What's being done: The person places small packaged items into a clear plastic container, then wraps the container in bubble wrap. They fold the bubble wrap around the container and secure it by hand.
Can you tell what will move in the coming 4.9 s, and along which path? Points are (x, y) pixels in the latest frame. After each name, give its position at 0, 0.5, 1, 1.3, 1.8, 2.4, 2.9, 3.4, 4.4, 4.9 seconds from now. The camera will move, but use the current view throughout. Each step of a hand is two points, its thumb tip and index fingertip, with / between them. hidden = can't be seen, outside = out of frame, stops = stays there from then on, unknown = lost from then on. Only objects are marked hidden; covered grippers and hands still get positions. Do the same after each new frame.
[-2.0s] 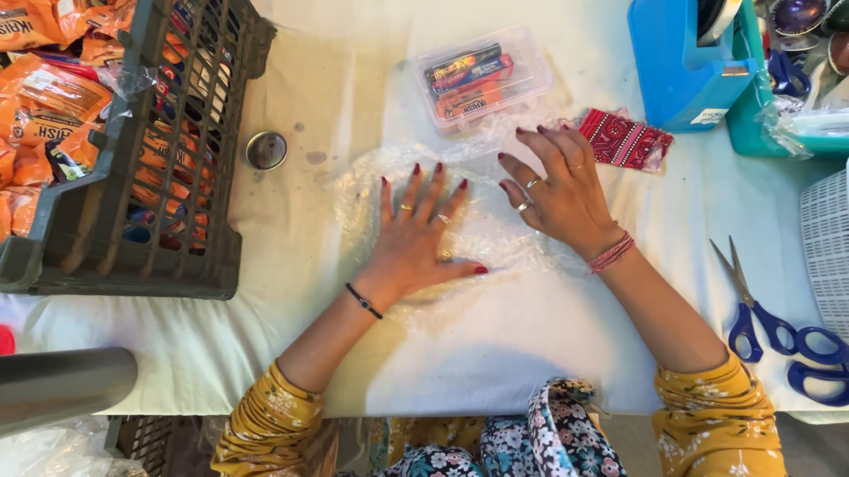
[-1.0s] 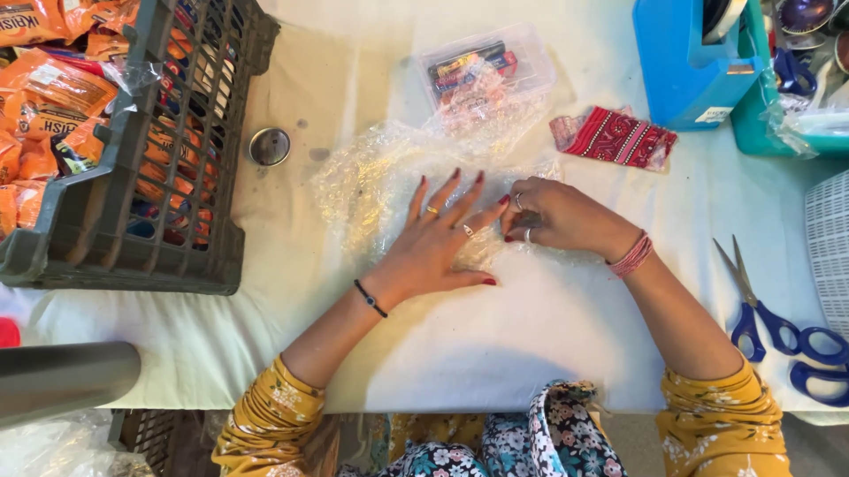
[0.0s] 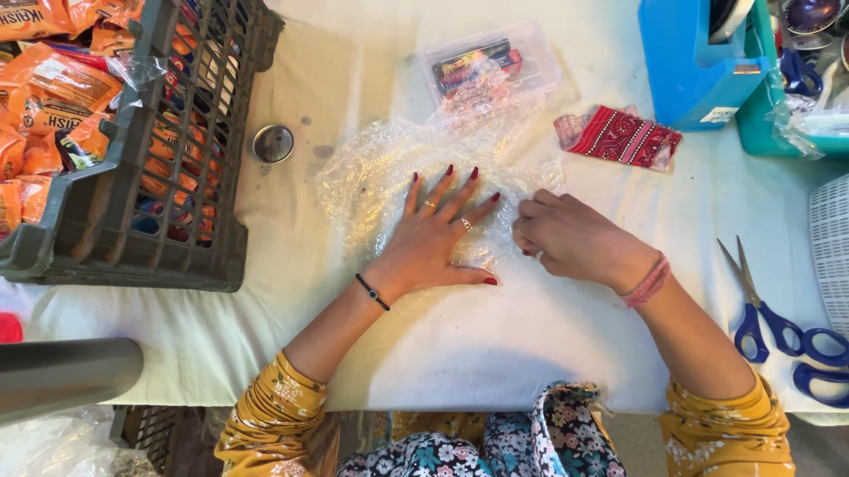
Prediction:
bubble wrap sheet: (442, 183) (443, 185) (464, 226) (485, 246) (484, 246) (489, 249) (484, 245) (475, 271) (471, 274) (470, 254)
left hand: (493, 286)/(498, 199) (493, 282)/(483, 201) (444, 182)/(414, 140) (447, 189)/(421, 152) (445, 185)/(418, 148) (433, 196)/(432, 177) (445, 186)/(434, 181) (452, 206)/(436, 179) (448, 185)/(437, 194) (409, 180)/(399, 168)
right hand: (542, 249)/(536, 249) (484, 234)/(475, 185) (495, 225)/(501, 219) (491, 151)/(482, 132) (481, 174)/(487, 164) (490, 170)/(478, 158) (487, 147)/(486, 141) (491, 164)/(481, 159) (479, 167)/(476, 163) (491, 154)/(503, 137)

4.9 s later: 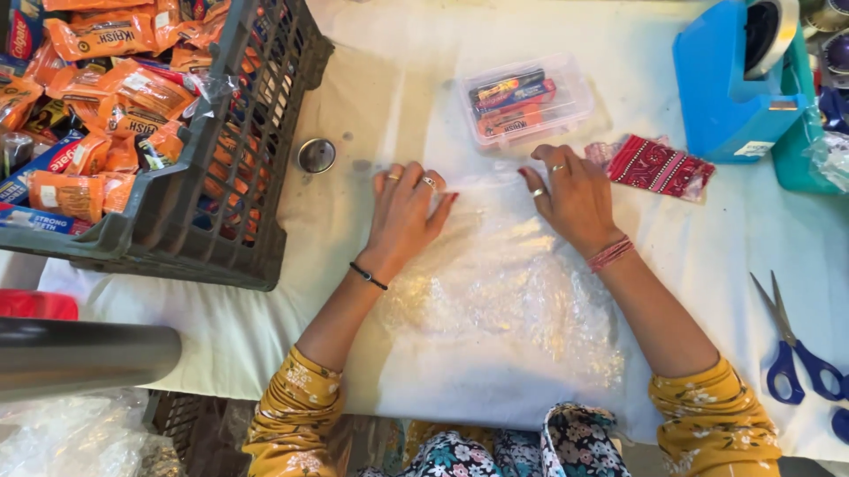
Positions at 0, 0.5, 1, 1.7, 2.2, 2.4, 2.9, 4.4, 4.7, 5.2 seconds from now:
clear plastic container with packets: (525, 101) (525, 101) (525, 101) (570, 105) (783, 55) outside outside (651, 143) (632, 131) (650, 81)
bubble wrap sheet: (501, 272) (514, 252) (516, 259) (517, 247) (518, 250) (503, 251) (489, 183) (534, 186) (492, 147) (473, 132)
left hand: (445, 197)/(436, 186) (520, 272)/(515, 206) (526, 272)/(509, 200) (552, 348)/(574, 263) (549, 312)/(587, 285) (532, 277)/(559, 260) (518, 137)/(559, 113) (507, 192)/(570, 183) (475, 170)/(516, 165) (418, 129)/(499, 134)
right hand: (527, 176)/(538, 160) (547, 164)/(554, 142) (540, 170)/(541, 136) (602, 136)/(597, 107) (835, 128)/outside outside outside (712, 148)/(656, 123) (715, 146)/(660, 122) (728, 108)/(687, 84)

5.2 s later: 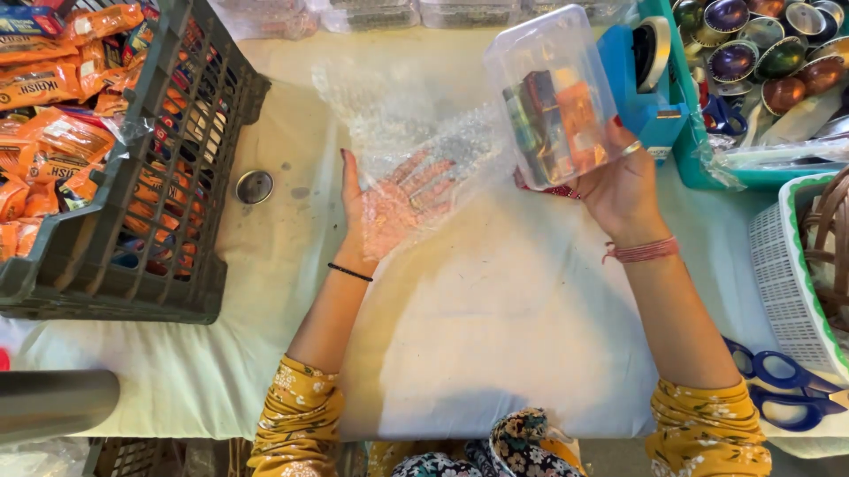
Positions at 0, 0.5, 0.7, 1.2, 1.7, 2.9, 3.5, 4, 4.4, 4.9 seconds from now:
clear plastic container with packets: (554, 99) (543, 112) (520, 133) (548, 130) (525, 161) (500, 211) (480, 202) (455, 195) (455, 181) (455, 181)
bubble wrap sheet: (411, 152) (417, 156) (402, 164) (376, 159) (459, 209) (489, 232) (467, 218) (467, 218) (461, 212) (465, 177)
left hand: (352, 151)/(428, 152) (364, 171)/(349, 152) (346, 172)/(321, 132) (451, 212)/(453, 187) (512, 301)/(522, 294) (539, 365)/(561, 347) outside (503, 464)/(502, 457) (445, 319)/(447, 271) (415, 230)/(418, 226)
right hand: (618, 121)/(586, 102) (600, 135)/(567, 114) (575, 148)/(541, 136) (599, 149)/(558, 129) (597, 166)/(584, 154) (541, 185)/(543, 180) (492, 250)/(511, 189) (475, 238)/(470, 180) (518, 323)/(505, 263) (571, 216)/(560, 205)

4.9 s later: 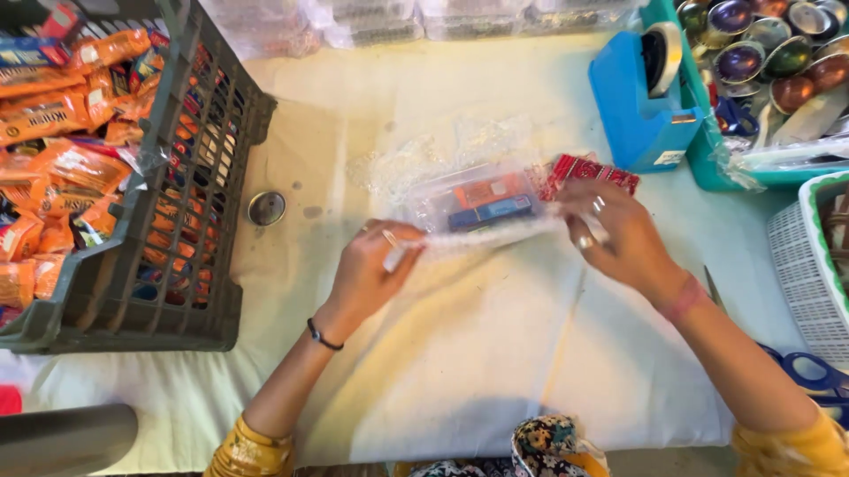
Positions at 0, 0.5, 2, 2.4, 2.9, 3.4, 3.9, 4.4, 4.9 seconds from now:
bubble wrap sheet: (464, 192) (451, 191) (448, 182) (449, 189) (441, 193) (441, 198) (435, 201) stops
left hand: (418, 248)/(420, 244) (380, 198)/(372, 196) (450, 211)/(442, 203) (446, 208)/(442, 201) (452, 207)/(456, 194) (449, 216)/(455, 195) (445, 225)/(442, 213) (442, 224)/(442, 214) (416, 164)/(391, 139)
right hand: (572, 225)/(561, 215) (526, 204)/(523, 199) (490, 191)/(481, 175) (488, 175)/(482, 167) (477, 199)/(468, 188) (477, 199)/(471, 187) (473, 213)/(464, 205) (463, 239)/(459, 219) (453, 229)/(453, 215)

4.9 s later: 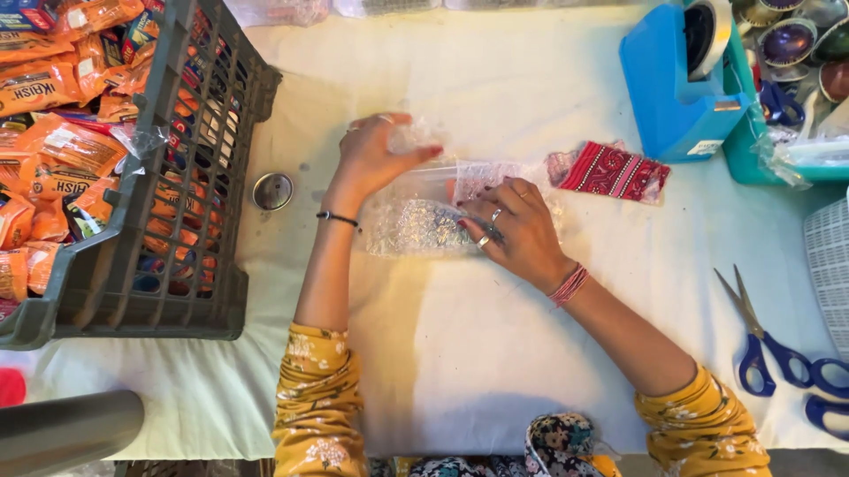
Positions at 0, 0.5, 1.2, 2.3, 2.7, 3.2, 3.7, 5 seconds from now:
clear plastic container with packets: (458, 205) (458, 205) (458, 205) (458, 205) (458, 205) (471, 210) (456, 213) (471, 235)
bubble wrap sheet: (451, 196) (470, 204) (476, 213) (471, 210) (467, 211) (470, 207) (456, 210) (471, 225)
left hand: (427, 149)/(401, 121) (458, 186)/(443, 187) (455, 219)/(446, 215) (463, 205)/(458, 200) (468, 193)/(453, 163) (453, 170)/(443, 170) (448, 220)/(401, 211) (459, 190)/(475, 168)
right hand: (466, 224)/(467, 209) (475, 229)/(468, 213) (481, 224)/(480, 211) (482, 224)/(488, 205) (484, 223)/(488, 204) (466, 262)/(476, 210) (509, 200)/(541, 169) (510, 215)/(511, 191)

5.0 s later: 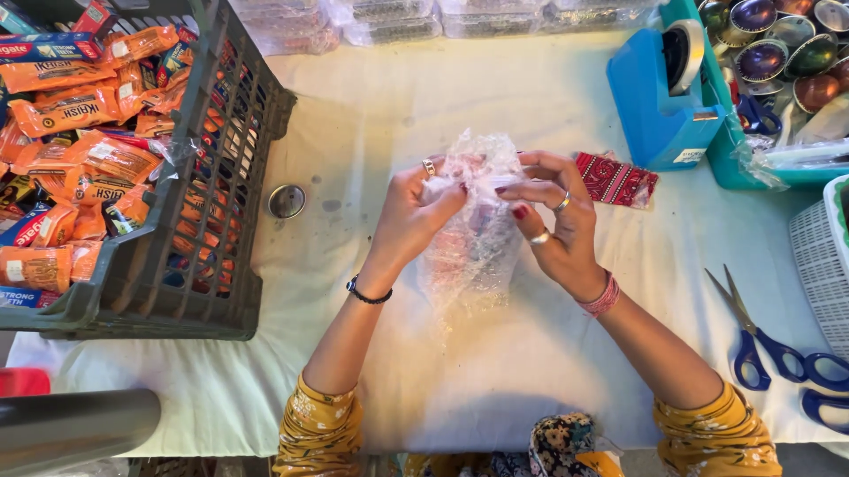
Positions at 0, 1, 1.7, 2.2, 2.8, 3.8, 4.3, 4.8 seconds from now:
clear plastic container with packets: (474, 225) (483, 185) (470, 173) (472, 178) (470, 175) (473, 181) stops
bubble wrap sheet: (474, 223) (481, 180) (470, 165) (471, 170) (469, 169) (473, 177) (470, 177) (473, 185)
left hand: (462, 191)/(476, 171) (486, 156)/(484, 138) (474, 126)/(473, 112) (483, 143)/(479, 126) (481, 131)/(472, 127) (476, 125)/(492, 100) (449, 139)/(462, 125) (476, 144)/(485, 108)
right hand: (509, 212)/(510, 189) (513, 137)/(515, 135) (497, 140)/(502, 124) (506, 137)/(502, 127) (498, 142)/(502, 130) (502, 145)/(501, 133) (514, 148)/(506, 137) (510, 146)/(502, 138)

